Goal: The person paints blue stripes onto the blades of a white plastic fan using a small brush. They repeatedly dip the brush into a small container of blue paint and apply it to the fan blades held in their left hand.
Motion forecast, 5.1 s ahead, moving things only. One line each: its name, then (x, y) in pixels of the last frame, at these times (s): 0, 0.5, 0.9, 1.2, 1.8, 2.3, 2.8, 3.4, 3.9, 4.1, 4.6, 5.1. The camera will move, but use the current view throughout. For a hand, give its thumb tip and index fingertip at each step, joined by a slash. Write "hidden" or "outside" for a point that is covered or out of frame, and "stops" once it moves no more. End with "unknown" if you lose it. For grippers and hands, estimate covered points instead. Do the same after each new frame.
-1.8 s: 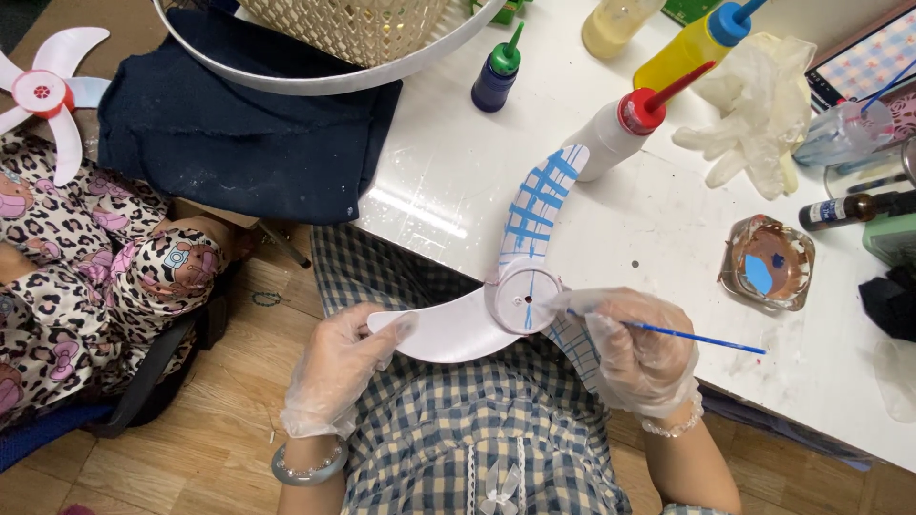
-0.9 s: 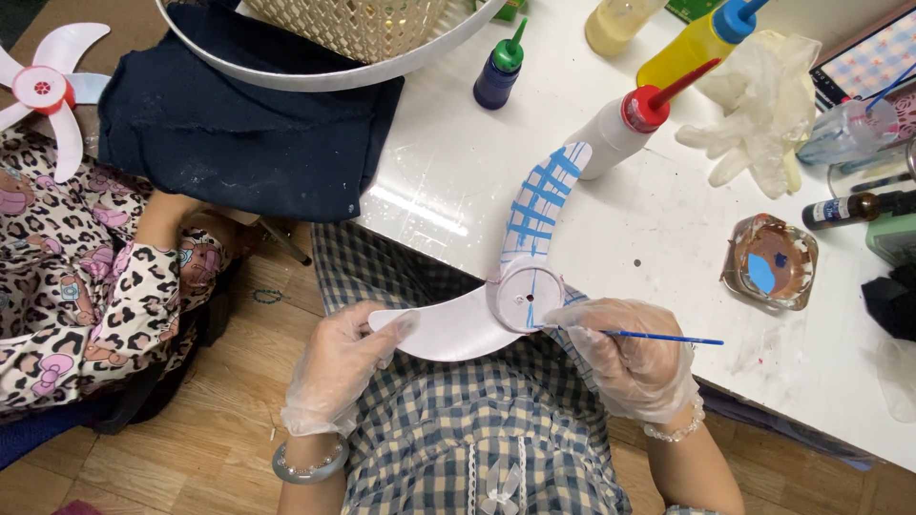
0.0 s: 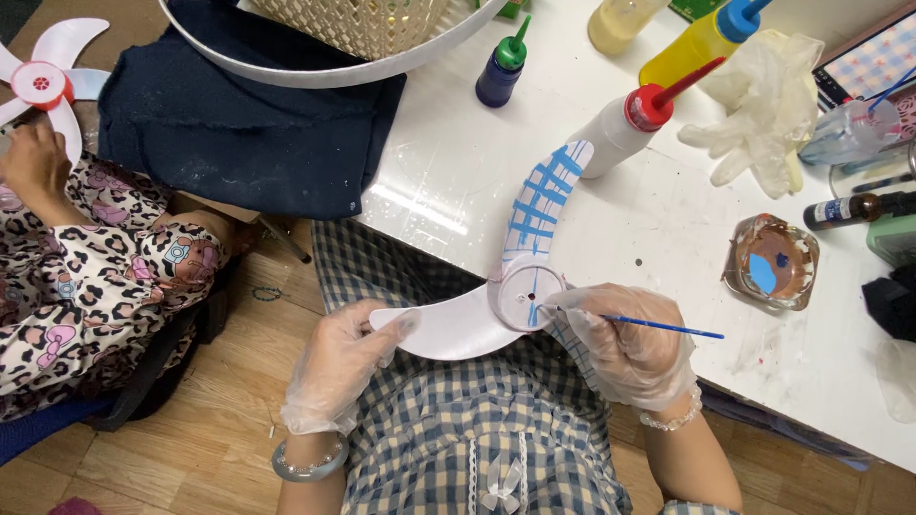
thin blue paintbrush: (630, 320) (634, 311) (640, 308) (667, 327) (605, 362) (600, 358) (607, 364) (614, 375) (620, 386) (622, 390) (627, 392) (658, 362)
left hand: (407, 324)/(402, 323) (404, 325)/(403, 323) (405, 326)/(401, 324) (405, 326)/(403, 325) (421, 326)/(402, 363) stops
right hand: (582, 305)/(564, 301) (587, 294)/(567, 294) (588, 286)/(569, 290) (610, 314)/(599, 312) (578, 337)/(580, 324) (571, 328)/(570, 311) (576, 334)/(570, 316) (579, 341)/(577, 334) (583, 348)/(581, 344) (585, 351)/(576, 344) (588, 357)/(578, 355) (612, 338)/(602, 336)

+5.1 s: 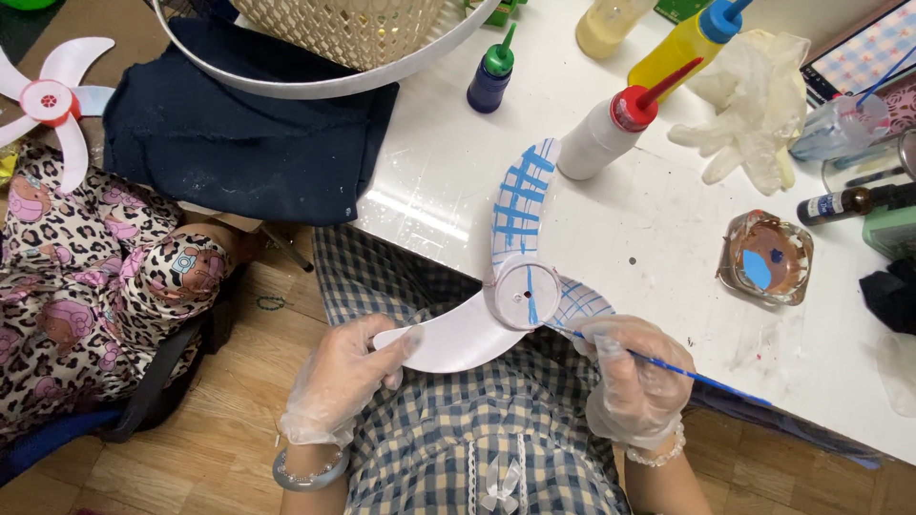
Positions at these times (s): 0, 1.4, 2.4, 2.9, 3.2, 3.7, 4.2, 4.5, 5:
thin blue paintbrush: (651, 360) (840, 346) (626, 374) (604, 357) (605, 357) (606, 357) (612, 366) (617, 372) (839, 350)
right hand: (605, 337)/(596, 336) (821, 310)/(814, 307) (598, 344)/(596, 337) (576, 333)/(578, 324) (575, 332)/(573, 324) (576, 329)/(578, 323) (579, 337)/(576, 331) (582, 343)/(588, 337) (816, 313)/(811, 310)

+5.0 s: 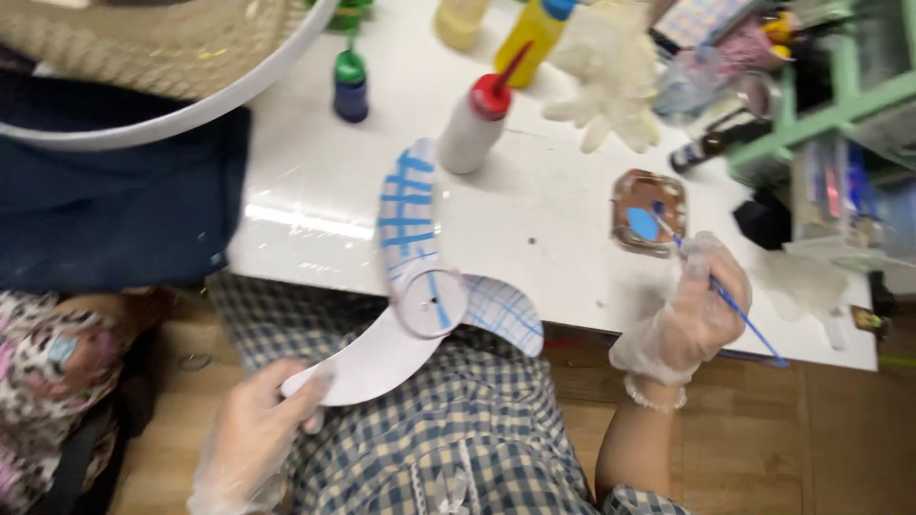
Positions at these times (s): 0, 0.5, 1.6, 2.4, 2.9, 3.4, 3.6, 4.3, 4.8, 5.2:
white three-blade fan with blue stripes: (431, 302) (409, 298) (411, 297) (412, 296) (430, 298) stops
thin blue paintbrush: (719, 288) (725, 249) (720, 253) (739, 266) (542, 352) (521, 342) (520, 342) (524, 343) (528, 352) (534, 350)
right hand: (694, 259)/(691, 256) (699, 229)/(691, 229) (701, 234)/(695, 235) (726, 246)/(715, 245) (515, 335)/(517, 328) (492, 325)/(497, 317) (489, 322)/(493, 317) (490, 320)/(491, 316) (494, 328)/(489, 321) (503, 328)/(503, 324)

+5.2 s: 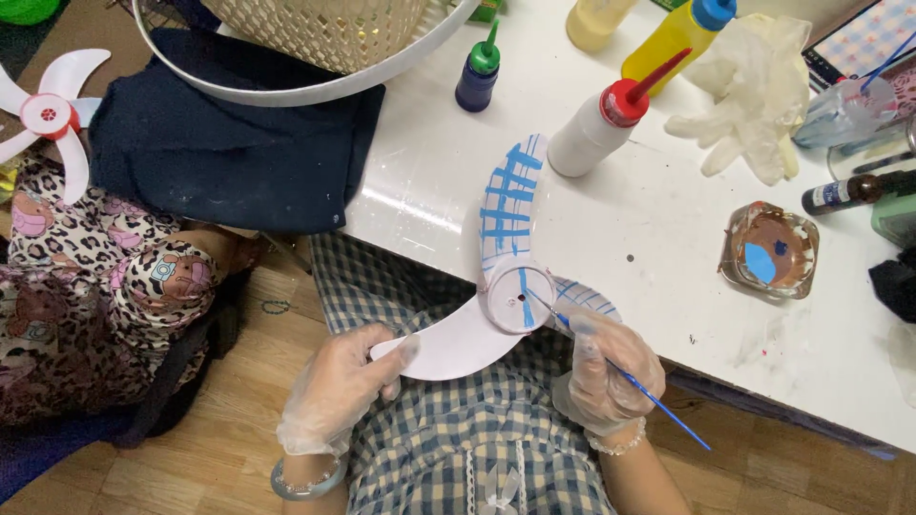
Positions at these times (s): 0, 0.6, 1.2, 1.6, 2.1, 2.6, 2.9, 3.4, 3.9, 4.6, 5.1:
white three-blade fan with blue stripes: (520, 298) (520, 297) (521, 299) (521, 299) (521, 299) (514, 296) (492, 280) (496, 282) (516, 290) (521, 296) (522, 296)
thin blue paintbrush: (620, 369) (658, 325) (627, 291) (626, 291) (635, 292) (868, 337) (866, 315) (860, 302) (703, 362) (598, 358) (592, 355)
left hand: (415, 340)/(396, 379) (415, 339)/(398, 377) (414, 341)/(398, 378) (413, 342)/(397, 380) (415, 341)/(394, 381) (409, 346)/(391, 380) (394, 334)/(378, 369) (400, 334)/(381, 371) (418, 341)/(396, 383) stops
right hand: (591, 339)/(590, 336) (617, 312)/(598, 317) (575, 297)/(560, 312) (575, 294)/(585, 302) (584, 283)/(569, 287) (846, 300)/(841, 292) (849, 290)/(819, 290) (837, 274)/(821, 275) (670, 330)/(673, 320) (560, 325)/(551, 309) (562, 334)/(546, 306)

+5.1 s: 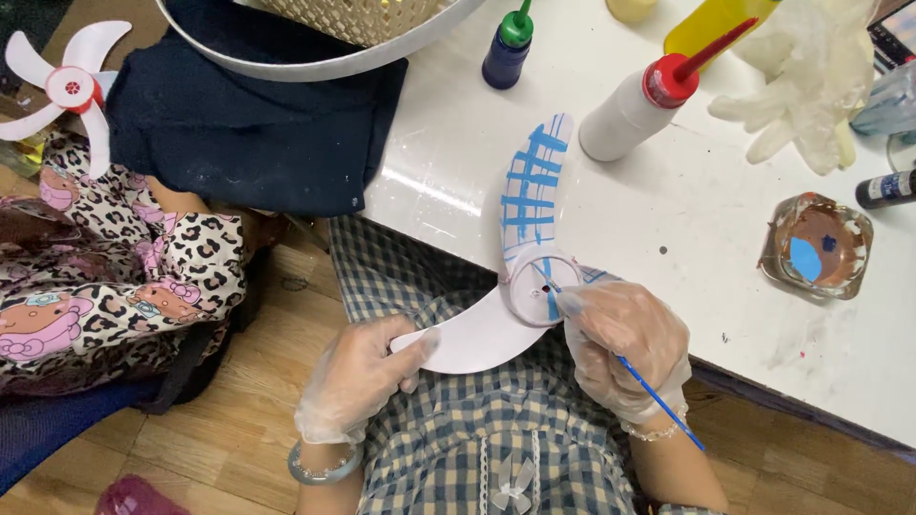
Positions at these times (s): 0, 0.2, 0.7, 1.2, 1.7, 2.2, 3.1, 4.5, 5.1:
white three-blade fan with blue stripes: (544, 289) (543, 289) (543, 288) (543, 287) (542, 288) (543, 288) (541, 287) (507, 252) (518, 245)
thin blue paintbrush: (618, 358) (620, 360) (623, 369) (624, 370) (610, 361) (612, 366) (621, 382) outside (885, 331)
left hand: (433, 335)/(412, 376) (432, 335)/(413, 374) (432, 336)/(411, 375) (432, 334)/(413, 372) (432, 336)/(411, 374) (431, 336)/(410, 374) (430, 336)/(408, 376) (371, 288)/(375, 297) (440, 330)/(435, 337)
right hand: (588, 334)/(571, 303) (589, 346)/(571, 308) (588, 345)/(571, 324) (589, 349)/(573, 317) (577, 342)/(565, 315) (580, 355)/(557, 317) (588, 346)/(560, 333) outside (889, 316)/(889, 314)

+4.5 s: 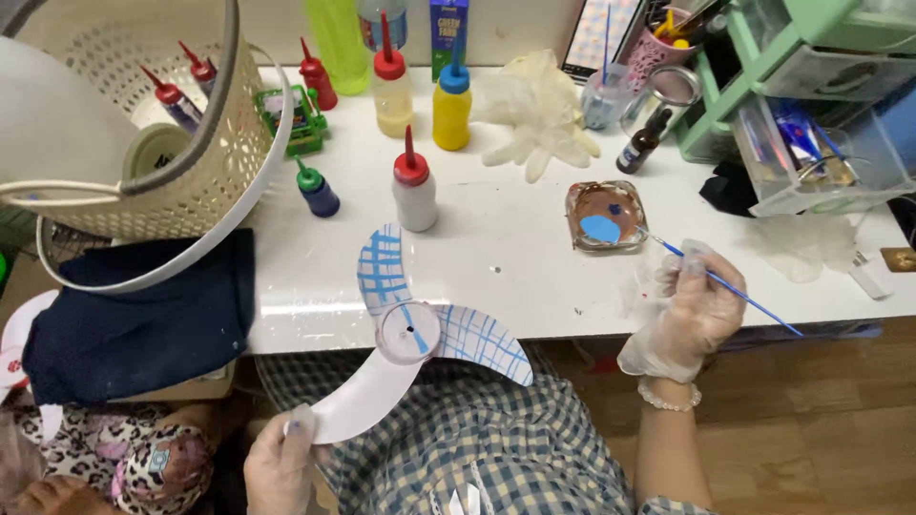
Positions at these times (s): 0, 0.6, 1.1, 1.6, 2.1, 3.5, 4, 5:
white three-blade fan with blue stripes: (409, 330) (411, 321) (418, 304) (429, 308) (421, 299) (406, 317) stops
thin blue paintbrush: (716, 279) (682, 254) (679, 247) (675, 240) (632, 246) (674, 246) (671, 245) (694, 254)
left hand: (299, 416)/(312, 423) (373, 423)/(376, 432) (364, 427)/(387, 418) (384, 421)/(379, 422) (394, 412)/(384, 425) (322, 408)/(336, 425) (323, 410)/(337, 430) (327, 411)/(332, 440)
right hand: (695, 254)/(697, 253) (675, 243)/(678, 241) (684, 236)/(668, 234) (674, 238)/(675, 233) (630, 243)/(667, 209) (673, 237)/(665, 241) (679, 237)/(668, 239) (714, 241)/(705, 250)

